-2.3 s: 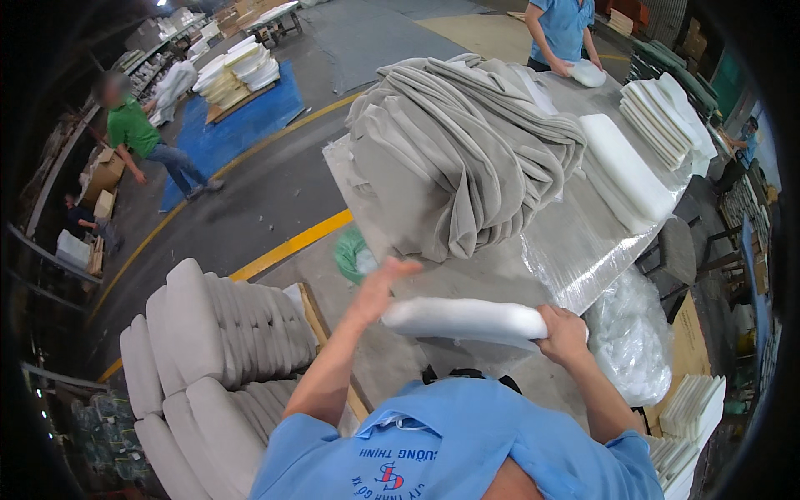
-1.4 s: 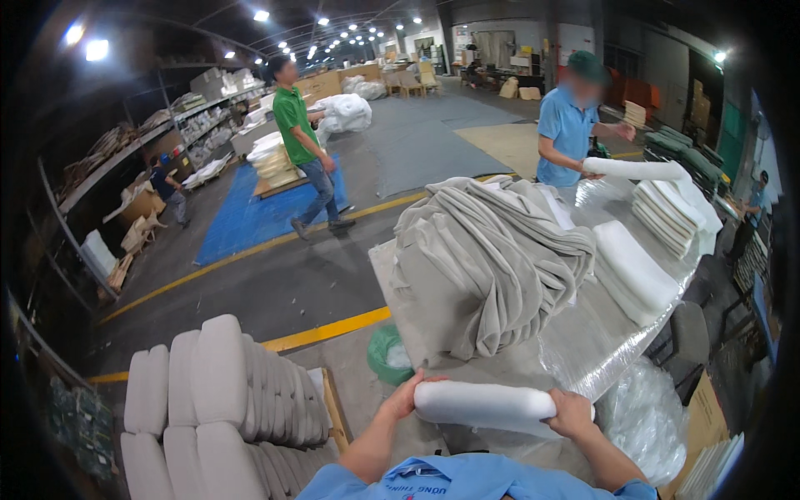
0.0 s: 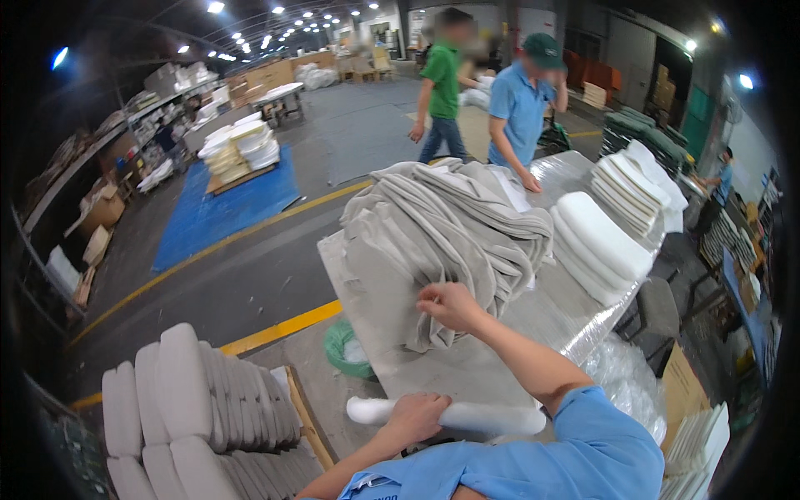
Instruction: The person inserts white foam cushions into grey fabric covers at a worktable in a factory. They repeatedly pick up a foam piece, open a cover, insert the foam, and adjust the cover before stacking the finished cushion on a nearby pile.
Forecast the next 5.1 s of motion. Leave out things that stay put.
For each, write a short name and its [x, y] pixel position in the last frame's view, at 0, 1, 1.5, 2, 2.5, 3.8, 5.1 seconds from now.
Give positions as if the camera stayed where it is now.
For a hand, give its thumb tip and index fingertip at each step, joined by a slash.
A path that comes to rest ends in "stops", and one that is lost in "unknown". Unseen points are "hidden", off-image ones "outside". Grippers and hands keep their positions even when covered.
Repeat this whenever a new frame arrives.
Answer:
white foam cushion: [450, 416] [452, 421] [451, 419] [454, 422] [450, 413] [495, 432] [495, 432]
grey fabric cover: [450, 269] [522, 301] [543, 355] [581, 361] [583, 358] [547, 362] [480, 342]
left hand: [436, 423]/[445, 405] [438, 429]/[447, 412] [430, 430]/[440, 409] [426, 433]/[441, 413] [419, 420]/[436, 400] [467, 361]/[474, 308] [462, 282]/[469, 288]
right hand: [419, 305]/[423, 297] [574, 264]/[569, 272] [594, 315]/[593, 323] [610, 320]/[612, 322] [610, 319]/[607, 315] [582, 307]/[573, 299] [512, 400]/[510, 333]

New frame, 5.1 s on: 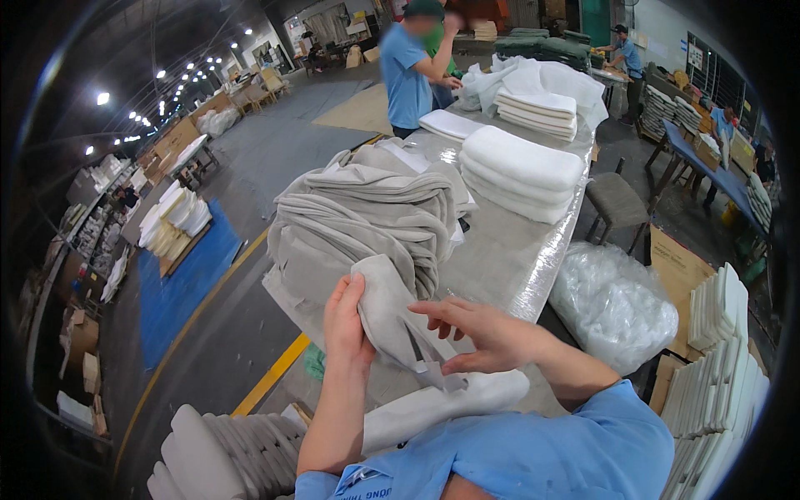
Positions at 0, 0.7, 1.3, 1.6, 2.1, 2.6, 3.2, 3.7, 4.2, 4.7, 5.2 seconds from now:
grey fabric cover: [400, 322] [452, 308] [492, 306] [456, 351] [433, 335] [438, 316] [440, 317] [455, 322] [509, 413] [452, 389] [435, 393]
left hand: [357, 275]/[367, 277] [387, 290]/[388, 273] [430, 324]/[433, 315] [431, 342]/[437, 327] [403, 325]/[396, 306] [384, 321]/[381, 316] [357, 346]/[388, 320] [387, 344]/[424, 305] [400, 390]/[417, 383] [371, 409]/[396, 410] [390, 426]/[407, 412]
right hand: [448, 368]/[414, 306] [460, 278]/[445, 247] [564, 274]/[565, 215] [478, 337]/[461, 322] [461, 325]/[453, 310] [477, 296]/[474, 288] [491, 280]/[487, 275] [509, 288]/[498, 279] [485, 323]/[467, 344] [392, 390]/[402, 406] [372, 415]/[378, 418]

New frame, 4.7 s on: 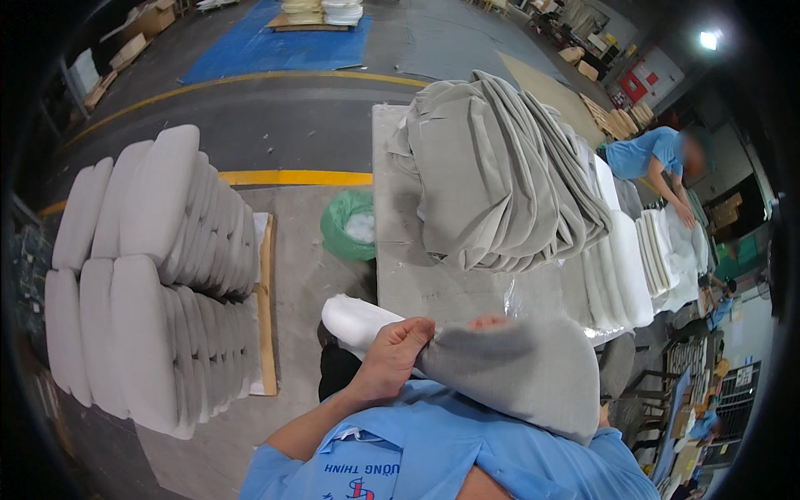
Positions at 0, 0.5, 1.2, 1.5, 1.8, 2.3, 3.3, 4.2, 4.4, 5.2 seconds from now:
grey fabric cover: [519, 372] [515, 365] [420, 339] [397, 329] [393, 314] [406, 332] [424, 335] [475, 372] [471, 369] [456, 372]
left hand: [426, 319]/[442, 340] [421, 349]/[441, 349] [323, 314]/[343, 319] [317, 305]/[329, 312] [335, 296]/[336, 296] [343, 320]/[350, 300] [352, 308]/[362, 304] [481, 378]/[511, 365] [488, 376]/[498, 363] [493, 367]/[507, 380]
right hand: [467, 323]/[452, 342] [444, 332]/[434, 336] [350, 307]/[351, 304] [338, 296]/[336, 298] [356, 284]/[352, 280] [506, 403]/[499, 356] [522, 379]/[526, 366] [509, 383]/[513, 374] [506, 399]/[502, 388] [475, 391]/[470, 375]

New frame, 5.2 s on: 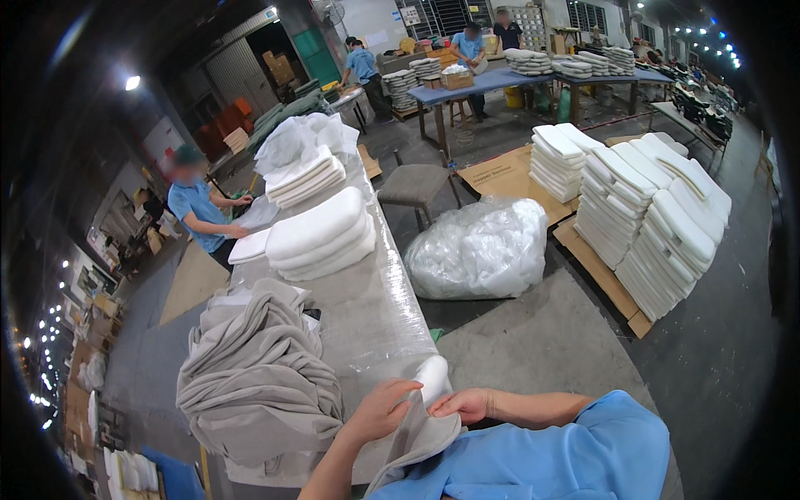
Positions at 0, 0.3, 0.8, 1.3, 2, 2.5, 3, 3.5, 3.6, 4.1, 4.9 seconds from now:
grey fabric cover: [419, 437] [419, 440] [421, 436] [390, 446] [388, 449] [381, 451] [381, 448] [385, 454] [382, 451] [397, 439] [377, 440]
left hand: [408, 405]/[418, 388] [410, 416]/[425, 402] [405, 408]/[406, 403] [420, 406]/[413, 417] [419, 411]/[409, 419] [423, 403]/[419, 419] [420, 417]/[417, 422] [426, 412]/[422, 411] [429, 416]/[422, 409] [414, 402]/[412, 412] [420, 401]/[414, 412]

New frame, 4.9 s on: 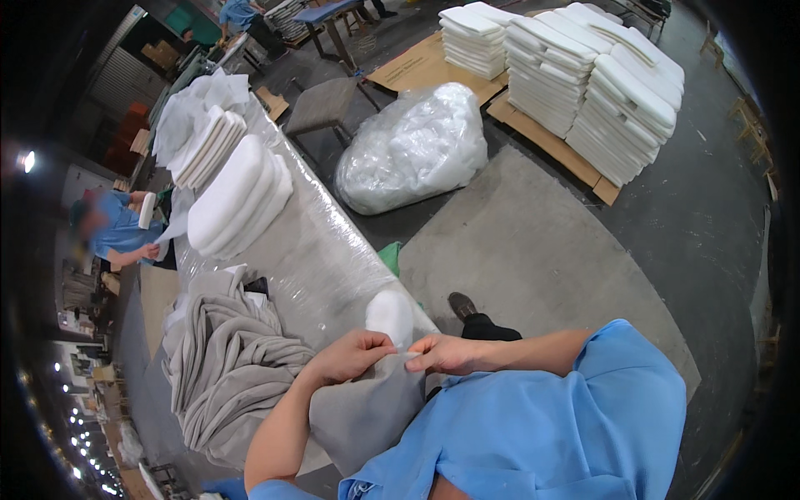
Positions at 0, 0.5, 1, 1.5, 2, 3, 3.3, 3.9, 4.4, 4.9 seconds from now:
white foam cushion: [390, 319] [390, 319] [390, 319] [390, 319] [376, 303] hidden hidden hidden hidden [392, 304]
grey fabric cover: [365, 410] [371, 413] [368, 409] [366, 403] [370, 386] [387, 339] [389, 330] [382, 326] [388, 328] [372, 355]
left hand: [393, 352]/[391, 365] [396, 354]/[388, 363] [392, 350]/[376, 355] [385, 352]/[376, 359] [383, 322]/[376, 327] [399, 292]/[398, 302] [397, 287]/[399, 297] [393, 287]/[397, 292] [395, 283]/[399, 290] [372, 312]/[377, 309]
right hand: [405, 366]/[401, 369] [401, 355]/[413, 356] [402, 345]/[413, 351] [398, 344]/[404, 342] [390, 326]/[401, 329] [405, 287]/[412, 303] [403, 285]/[404, 297] [398, 281]/[392, 287] [397, 292]/[394, 300] [398, 310]/[406, 316]

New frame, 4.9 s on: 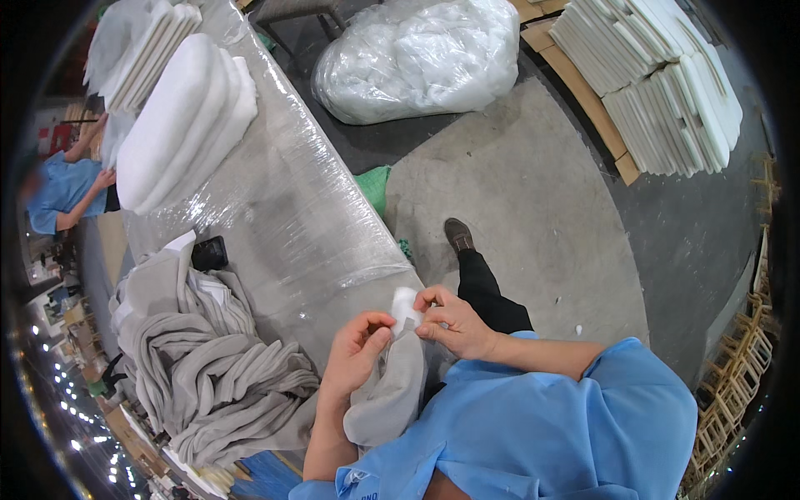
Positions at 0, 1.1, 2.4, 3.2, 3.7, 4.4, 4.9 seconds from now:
white foam cushion: [406, 306] hidden [444, 295] [463, 262] [378, 402] [371, 340] [428, 353]
grey fabric cover: [388, 390] [426, 390] [439, 378] [424, 371] [380, 416] [380, 366] [427, 366]
left hand: [385, 329]/[391, 322] [467, 313]/[454, 318] [415, 341]/[416, 344] [390, 374]/[391, 373] [377, 441]/[382, 434] [316, 348]/[330, 331] [402, 345]/[399, 344]
right hand: [420, 328]/[427, 329] [469, 302]/[452, 309] [452, 270]/[446, 283] [433, 414]/[374, 420] [421, 402]/[384, 394] [425, 427]/[400, 379] [453, 286]/[450, 277]

